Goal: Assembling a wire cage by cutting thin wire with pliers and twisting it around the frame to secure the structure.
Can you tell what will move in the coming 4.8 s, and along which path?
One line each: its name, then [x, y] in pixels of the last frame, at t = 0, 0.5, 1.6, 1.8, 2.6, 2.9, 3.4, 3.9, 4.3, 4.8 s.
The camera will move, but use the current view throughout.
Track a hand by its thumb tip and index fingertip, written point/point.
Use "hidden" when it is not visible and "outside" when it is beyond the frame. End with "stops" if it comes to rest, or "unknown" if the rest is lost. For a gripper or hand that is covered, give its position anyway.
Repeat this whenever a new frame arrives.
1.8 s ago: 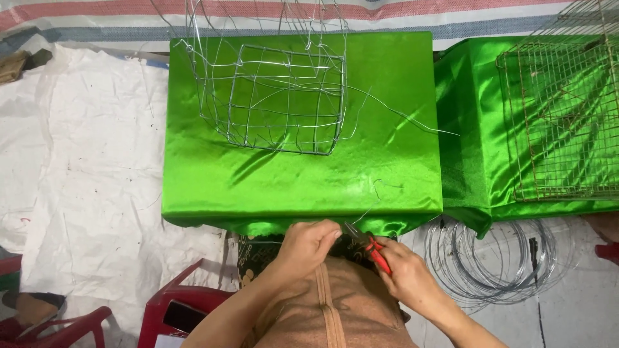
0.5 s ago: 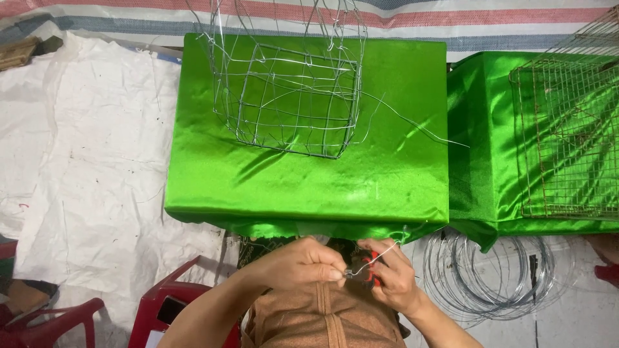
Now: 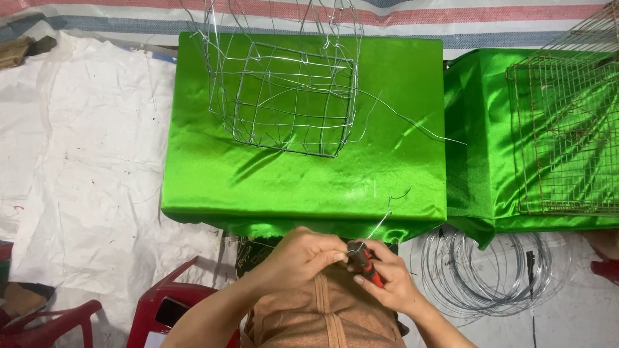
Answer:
red and black pliers: [364, 261] [364, 267] [368, 262] [367, 265] [367, 259] [370, 256] [376, 256] [368, 255] [366, 256] [371, 252]
thin wire piece with bent end: [348, 257] [348, 260] [343, 248] [344, 249] [353, 246] [353, 244] [348, 234] [345, 230] [346, 234] [350, 230]
left hand: [344, 255]/[346, 267] [345, 258]/[344, 269] [336, 250]/[338, 262] [337, 250]/[339, 263] [355, 249]/[359, 256] [356, 247]/[355, 255] [346, 238]/[348, 243] [340, 231]/[341, 236] [345, 236]/[342, 241] [350, 233]/[345, 243]
right hand: [355, 278]/[350, 269] [356, 280]/[353, 281] [356, 283]/[350, 269] [353, 284]/[349, 279] [354, 268]/[352, 262] [367, 254]/[360, 246] [367, 283]/[357, 264] [357, 276]/[359, 273] [359, 275]/[356, 272] [364, 270]/[367, 263]

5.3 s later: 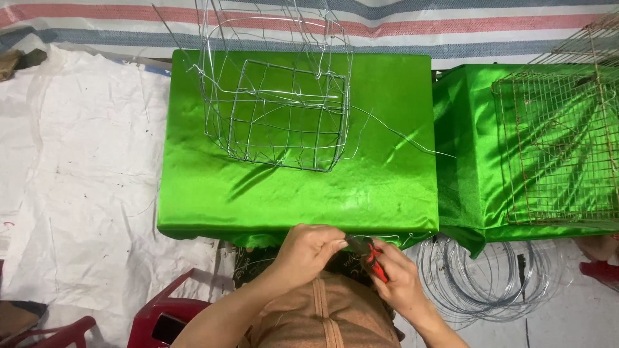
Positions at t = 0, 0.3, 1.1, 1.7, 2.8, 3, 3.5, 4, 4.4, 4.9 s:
red and black pliers: [371, 257] [371, 255] [366, 251] [377, 242] [350, 258] [348, 256] [350, 253] [360, 252] [360, 250] [366, 248]
thin wire piece with bent end: [346, 238] [346, 233] [338, 230] [341, 218] [317, 230] stops
left hand: [345, 241]/[342, 253] [340, 239]/[348, 237] [331, 231]/[338, 229] [335, 227]/[342, 218] [319, 231]/[325, 230] [319, 233]/[325, 231] [319, 231]/[325, 232] [319, 238]/[332, 231] [319, 238]/[332, 230] [330, 238]/[336, 228]
right hand: [368, 263]/[366, 253] [362, 274]/[360, 266] [358, 267]/[358, 247] [372, 255]/[374, 245] [343, 283]/[341, 268] [341, 281]/[341, 269] [343, 274]/[346, 264] [352, 279]/[355, 271] [353, 276]/[352, 260] [358, 267]/[360, 263]

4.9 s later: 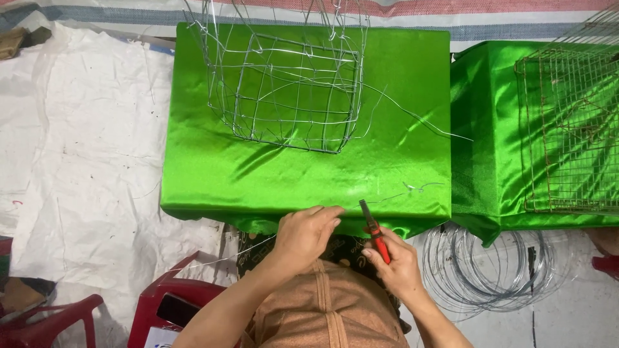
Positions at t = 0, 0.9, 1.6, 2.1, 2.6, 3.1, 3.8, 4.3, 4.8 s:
red and black pliers: [374, 232] [391, 228] [384, 197] [380, 177] stops
thin wire piece with bent end: [324, 214] [318, 207] [293, 199] [298, 200] [302, 204] [325, 225] [354, 236] [355, 245] [353, 248]
left hand: [337, 220]/[343, 210] [309, 213]/[317, 212] [277, 208]/[285, 202] [284, 212]/[292, 208] [289, 216]/[299, 209] [314, 235]/[323, 233] [354, 240]/[360, 245] [352, 249]/[357, 260] [351, 252]/[356, 264]
right hand: [364, 251]/[367, 248] [376, 253]/[377, 238] [379, 219]/[387, 206] [403, 193]/[403, 189] [402, 222]/[417, 216] [400, 212]/[388, 206] [391, 220]/[382, 210] [372, 215]/[363, 211] [358, 243]/[371, 233]

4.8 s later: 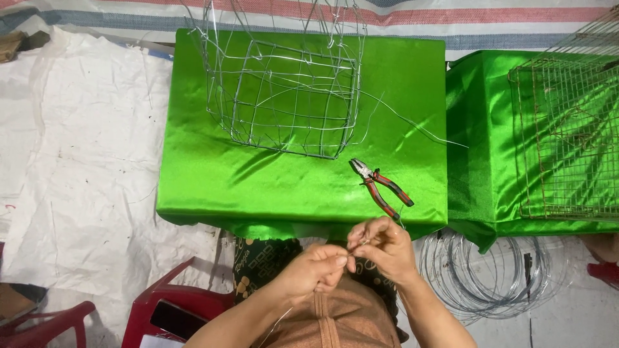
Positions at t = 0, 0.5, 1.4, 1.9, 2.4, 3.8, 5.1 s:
thin wire piece with bent end: [348, 254] [353, 259] [352, 254] [361, 264] [355, 248] [351, 254] [335, 197]
left hand: [347, 258]/[351, 270] [352, 268]/[360, 278] [353, 263]/[361, 269] [358, 275]/[357, 275] [351, 258]/[362, 261] [338, 260]/[344, 275] [285, 210]/[289, 214]
right hand: [353, 249]/[366, 239] [354, 261]/[358, 254] [363, 247]/[358, 248] [370, 233]/[367, 237] [358, 237]/[365, 228] [366, 243]/[367, 246] [371, 189]/[376, 197]

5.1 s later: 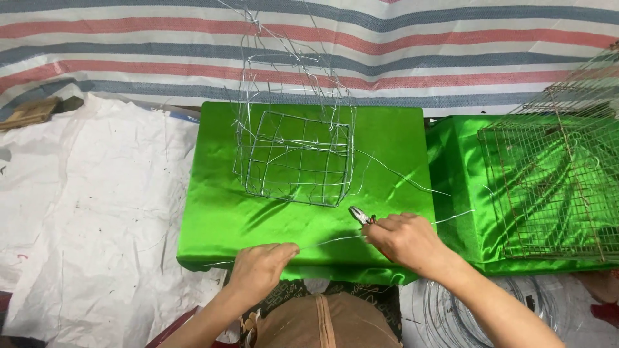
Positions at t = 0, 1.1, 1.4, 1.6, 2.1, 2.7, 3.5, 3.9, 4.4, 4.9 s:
red and black pliers: [369, 224] [369, 224] [369, 224] [369, 224] [369, 224] [369, 224] [369, 224] [369, 224] [372, 225] [386, 234]
thin wire piece with bent end: [337, 240] [314, 234] [312, 217] [312, 212] [317, 229] [304, 221] [324, 228] [327, 221] [317, 209] [288, 213]
left hand: [293, 253]/[297, 256] [261, 246]/[268, 243] [221, 228]/[229, 221] [229, 223]/[235, 216] [272, 232]/[277, 238] [227, 217]/[236, 194] [319, 228]/[328, 229] [327, 222]/[339, 216] [314, 217]/[324, 206] [286, 219]/[292, 207]
right hand: [368, 232]/[372, 239] [373, 210]/[367, 228] [394, 209]/[397, 220] [382, 215]/[374, 211] [376, 210]/[347, 221] [357, 211]/[356, 219] [361, 222]/[372, 208] [369, 228]/[377, 214] [366, 241]/[378, 237] [394, 242]/[383, 242]

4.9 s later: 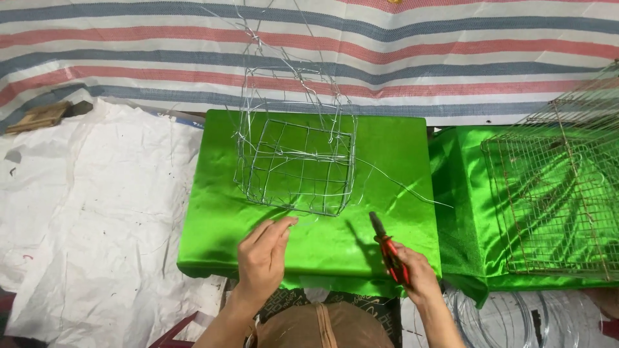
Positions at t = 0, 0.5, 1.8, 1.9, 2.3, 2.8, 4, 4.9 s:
red and black pliers: [387, 246] [349, 258] [347, 248] [348, 249] [351, 254] [353, 269] [359, 286] [357, 287]
thin wire piece with bent end: [288, 224] [314, 236] [316, 237] [316, 238] [319, 246] [322, 253] [324, 260] [323, 262]
left hand: [286, 231]/[292, 218] [309, 238]/[322, 231] [321, 245]/[322, 232] [320, 248]/[322, 235] [322, 252]/[326, 245] [322, 260]/[333, 250] [326, 263]/[337, 261] [330, 266]/[334, 273]
right hand: [396, 253]/[384, 253] [347, 266]/[350, 258] [357, 254]/[365, 252] [356, 255]/[366, 253] [367, 257]/[376, 262] [359, 294]/[365, 298] [355, 300]/[348, 275] [352, 307]/[348, 299]

